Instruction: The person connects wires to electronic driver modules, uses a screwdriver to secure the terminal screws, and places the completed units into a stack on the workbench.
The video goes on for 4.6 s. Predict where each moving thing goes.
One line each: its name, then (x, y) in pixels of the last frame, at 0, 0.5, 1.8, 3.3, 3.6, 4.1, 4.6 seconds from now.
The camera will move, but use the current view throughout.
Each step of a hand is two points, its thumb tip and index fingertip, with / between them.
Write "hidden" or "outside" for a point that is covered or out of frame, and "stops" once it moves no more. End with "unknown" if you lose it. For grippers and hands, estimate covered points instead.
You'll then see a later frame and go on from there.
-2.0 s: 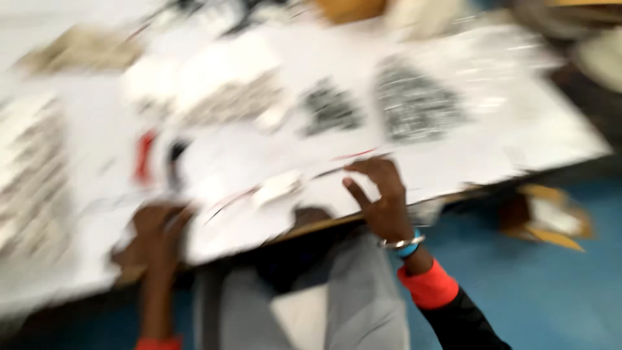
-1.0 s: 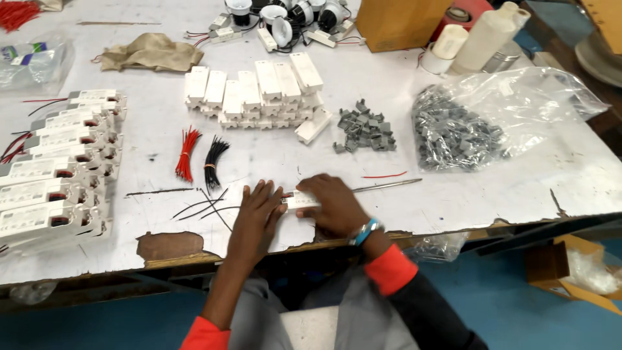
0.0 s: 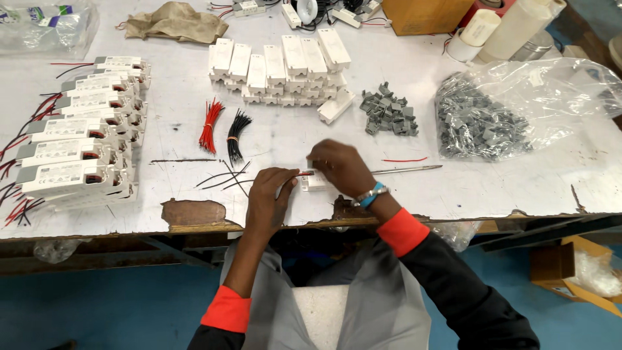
white driver module: (317, 181) (313, 181) (325, 173) (135, 85) (59, 102) (75, 98) (85, 100)
small grey plastic cap: (312, 163) (308, 176) (311, 181) hidden (30, 105) hidden hidden
left hand: (295, 180)/(296, 170) (294, 182)/(294, 177) (318, 190)/(306, 172) (85, 101)/(100, 89) (25, 92)/(24, 94) (74, 95)/(87, 88) (337, 122)/(328, 106)
right hand: (312, 166)/(310, 158) (311, 180)/(307, 171) (310, 189)/(314, 166) (312, 177)/(321, 149) (312, 179)/(313, 166) (314, 178)/(315, 169) (323, 174)/(324, 169)

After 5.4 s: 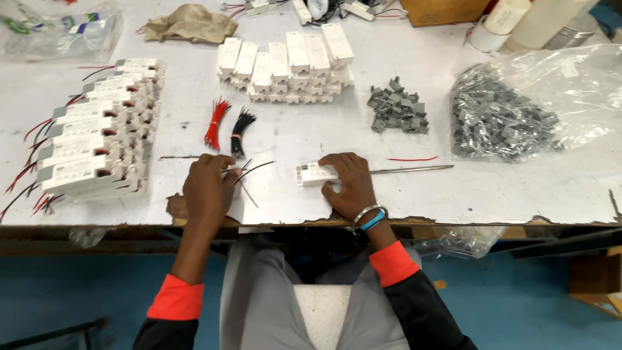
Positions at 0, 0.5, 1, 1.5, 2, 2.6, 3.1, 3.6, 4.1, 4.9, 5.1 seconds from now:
thin metal screwdriver: (409, 169) (401, 167) (378, 123) (314, 138) (308, 140) (392, 115) (438, 167) (347, 167) (352, 142) (315, 137) (314, 135)
short red wire: (413, 159) (413, 159) (413, 159) (413, 159) (413, 159) (413, 159) (395, 158) (287, 157) (304, 172) (309, 173) (310, 174)
short black wire: (253, 169) (250, 164) (286, 165) (291, 163) (293, 160) (293, 163) (294, 167) (280, 174) (280, 174) hidden hidden
left hand: (238, 172)/(232, 165) (235, 162)/(237, 160) (291, 163)/(289, 161) (294, 168)/(289, 166) (299, 170)/(294, 166) (301, 171)/(300, 168) (305, 168)/(303, 163) (278, 146)/(289, 147) (301, 173)/(302, 172) (308, 176)/(302, 178) (308, 176)/(303, 177)
right hand: (327, 185)/(323, 164) (380, 177)/(379, 162) (395, 107)/(384, 113) (345, 82)/(336, 121) (331, 98)/(326, 135) (408, 92)/(389, 128) (403, 159)/(408, 159) (321, 162)/(326, 153) (338, 125)/(343, 145) (357, 92)/(351, 130) (352, 95)/(350, 132)

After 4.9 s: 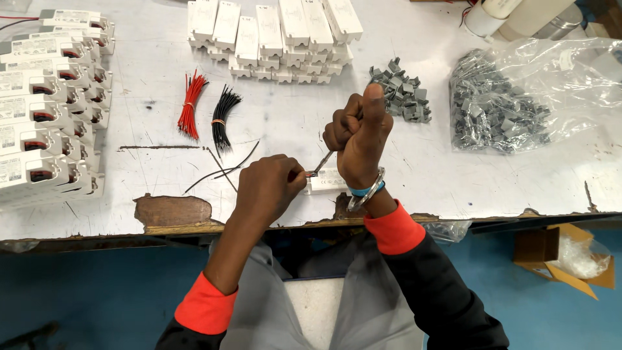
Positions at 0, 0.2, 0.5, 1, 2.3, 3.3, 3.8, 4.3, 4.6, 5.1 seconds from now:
thin metal screwdriver: (336, 145) (336, 144) (332, 150) (415, 149) (424, 184) stops
short red wire: (307, 173) (309, 173) (306, 174) (302, 175) (296, 175) (297, 176) (299, 177) (295, 184) stops
small grey plastic cap: hidden hidden hidden hidden (418, 132) (314, 176) (312, 177) (308, 185) stops
left hand: (306, 176)/(298, 178) (306, 176)/(299, 177) (313, 175)/(302, 179) (299, 168)/(293, 170) (294, 180)/(303, 163) (313, 189)/(309, 165) (306, 177)/(308, 164) (317, 194)/(308, 170) (314, 192)/(307, 176) (315, 196)/(311, 172)
right hand: (384, 90)/(365, 130) (378, 93)/(363, 133) (369, 105)/(354, 141) (391, 132)/(393, 149) (406, 136)/(412, 121) (319, 180)/(315, 169) (328, 198)/(317, 176) (310, 196)/(318, 165) (309, 198)/(318, 174) (309, 198)/(318, 172)

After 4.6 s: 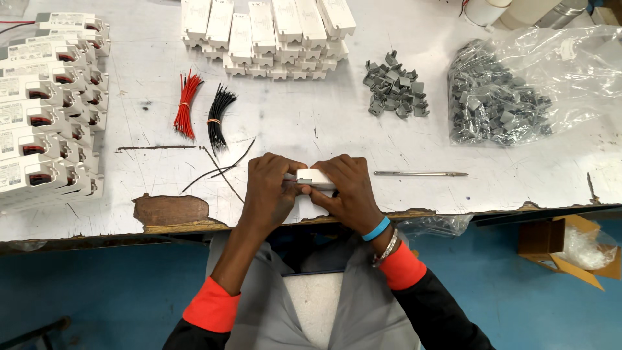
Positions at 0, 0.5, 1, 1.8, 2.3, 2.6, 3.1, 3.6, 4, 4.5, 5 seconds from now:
white driver module: (318, 178) (319, 178) (319, 180) (320, 183) (304, 188) (303, 187) (314, 187) (313, 188) (316, 184) (264, 132) outside
short red wire: (290, 180) (289, 181) (289, 182) (289, 179) (285, 182) (283, 184) (279, 187) (283, 188) hidden hidden hidden
small grey plastic cap: (304, 181) (305, 181) (303, 183) (301, 181) (282, 176) (288, 179) (300, 184) (300, 187) (295, 182) (138, 124) outside
left hand: (310, 186)/(303, 170) (311, 190)/(307, 166) (311, 188)/(302, 172) (305, 177)/(300, 169) (288, 178)/(285, 165) (293, 179)/(288, 166) (300, 196)/(296, 170) (308, 197)/(294, 181) (301, 182)/(297, 167) (242, 144)/(241, 115) outside
right hand: (305, 192)/(314, 168) (305, 192)/(313, 166) (307, 192)/(313, 170) (310, 191)/(311, 171) (313, 198)/(314, 170) (301, 201)/(307, 168) (301, 194)/(304, 170) (304, 201)/(306, 174) (315, 181)/(313, 158) (326, 168)/(324, 149) (320, 170)/(318, 154)

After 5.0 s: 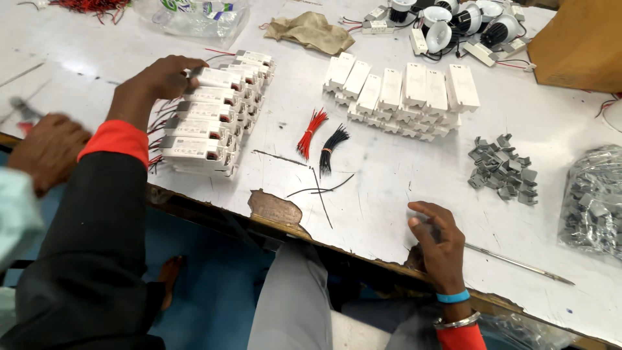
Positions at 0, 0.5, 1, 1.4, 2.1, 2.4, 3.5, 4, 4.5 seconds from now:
white driver module: (217, 78) (230, 81) stops
white driver module: (340, 71) (340, 71) (343, 67) (340, 95) (399, 194) (399, 199) (415, 199) (404, 196) (404, 196)
white driver module: (357, 79) (357, 79) (360, 76) (356, 99) (396, 211) (394, 219) (420, 217) (410, 217) (410, 217)
thin metal screwdriver: (517, 263) (517, 263) (517, 263) (517, 263) (517, 263) (517, 263) (517, 263) (519, 265) (550, 237)
short black wire: (334, 188) (334, 188) (334, 188) (334, 188) (334, 188) (334, 188) (334, 188) (350, 189) (379, 190)
left hand: (197, 81)/(206, 67) (317, 84)/(326, 66) (362, 80)/(347, 61) (358, 112)/(339, 85) (398, 225)/(394, 164) (397, 243)/(394, 177) (420, 229)/(424, 185) (333, 193)/(330, 190) (374, 187)/(376, 185)
right hand: (412, 221)/(413, 207) (411, 221)/(412, 207) (412, 217)/(413, 206) (403, 218)/(405, 208) (394, 233)/(419, 199) (397, 231)/(418, 202) (461, 236)/(462, 222) (473, 245)/(477, 245) (533, 222)/(535, 211)

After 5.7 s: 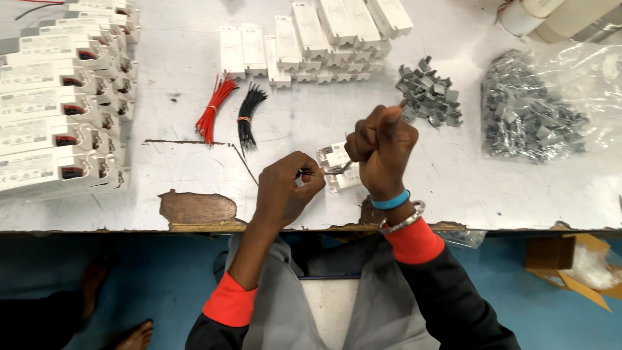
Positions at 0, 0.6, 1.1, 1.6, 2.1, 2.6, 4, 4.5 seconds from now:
white driver module: (345, 177) (345, 177) (345, 177) (345, 177) (345, 177) (345, 177) (359, 177) (363, 174)
thin metal screwdriver: (374, 137) (380, 133) (379, 145) (383, 148) (392, 145) (390, 142) (401, 144) (395, 148)
short black wire: (322, 173) (326, 170) (325, 173) (333, 180) (336, 175) (334, 174) (341, 175) (341, 175)
left hand: (321, 172)/(313, 173) (323, 172)/(314, 174) (324, 171)/(316, 167) (330, 179)/(327, 172) (332, 175)/(330, 170) (331, 178)/(329, 170) (340, 173)/(330, 176) (338, 170)/(333, 173)
right hand: (400, 113)/(379, 144) (405, 116)/(385, 146) (410, 125)/(384, 149) (412, 117)/(388, 143) (416, 119)/(391, 146) (415, 111)/(392, 142) (432, 119)/(402, 145) (450, 110)/(417, 135)

